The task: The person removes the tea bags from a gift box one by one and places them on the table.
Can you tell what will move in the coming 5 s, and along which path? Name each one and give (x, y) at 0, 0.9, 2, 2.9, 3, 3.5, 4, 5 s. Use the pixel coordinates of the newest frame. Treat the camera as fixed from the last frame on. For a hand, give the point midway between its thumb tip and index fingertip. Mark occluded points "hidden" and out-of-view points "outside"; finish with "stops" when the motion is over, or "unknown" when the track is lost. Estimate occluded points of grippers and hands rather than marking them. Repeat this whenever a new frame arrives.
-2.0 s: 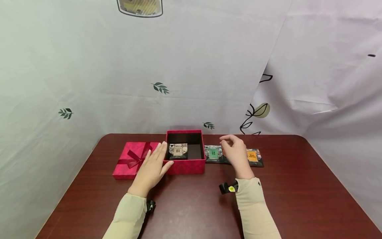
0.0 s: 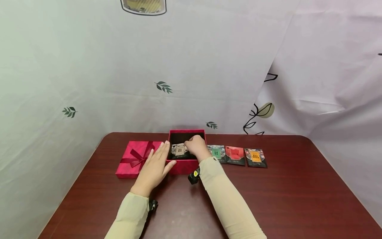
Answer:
beige and black tea bag: (180, 151) (179, 148) (187, 142) (209, 147) (211, 148) (224, 152) (224, 165) (221, 176)
right hand: (183, 146) (182, 145) (193, 139) (217, 144) (220, 145) (233, 148) (230, 160) (226, 173)

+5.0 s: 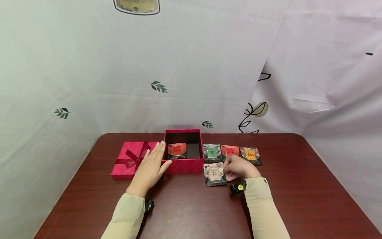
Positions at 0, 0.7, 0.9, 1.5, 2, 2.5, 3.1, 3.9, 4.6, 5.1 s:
beige and black tea bag: (215, 174) (221, 167) stops
right hand: (222, 172) (222, 165) (218, 158) (201, 148) (184, 140) (179, 141) (178, 149) (177, 143) (176, 148) (176, 147)

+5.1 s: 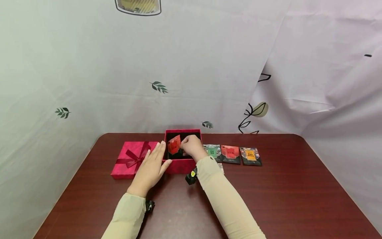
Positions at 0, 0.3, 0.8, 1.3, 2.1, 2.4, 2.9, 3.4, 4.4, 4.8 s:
red and black tea bag: (174, 146) (175, 144) (175, 142) (181, 141) (205, 145) (211, 149) (221, 154) (230, 165) (235, 174) (235, 173)
right hand: (177, 147) (177, 145) (178, 141) (187, 141) (214, 146) (220, 152) (232, 157) (240, 165) (244, 175) (246, 169)

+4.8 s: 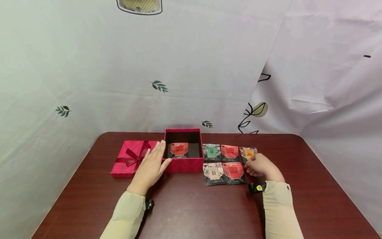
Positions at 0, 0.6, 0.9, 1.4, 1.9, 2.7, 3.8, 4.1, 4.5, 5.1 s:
right hand: (245, 168) (232, 152) (220, 149) (203, 144) (186, 137) (181, 141) (179, 144) (179, 145) (177, 146) (177, 143)

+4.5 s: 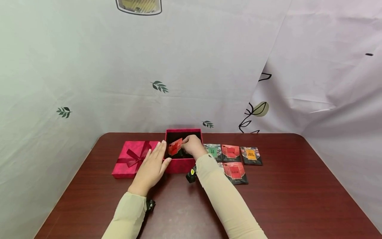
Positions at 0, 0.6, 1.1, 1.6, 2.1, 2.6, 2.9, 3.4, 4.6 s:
red and black tea bag: (175, 147) (175, 146) (176, 142) (179, 144) (198, 147) (225, 149) (238, 153) (252, 160) hidden
right hand: (178, 146) (178, 143) (179, 138) (185, 139) (207, 142) (234, 145) (247, 148) (261, 157) unknown

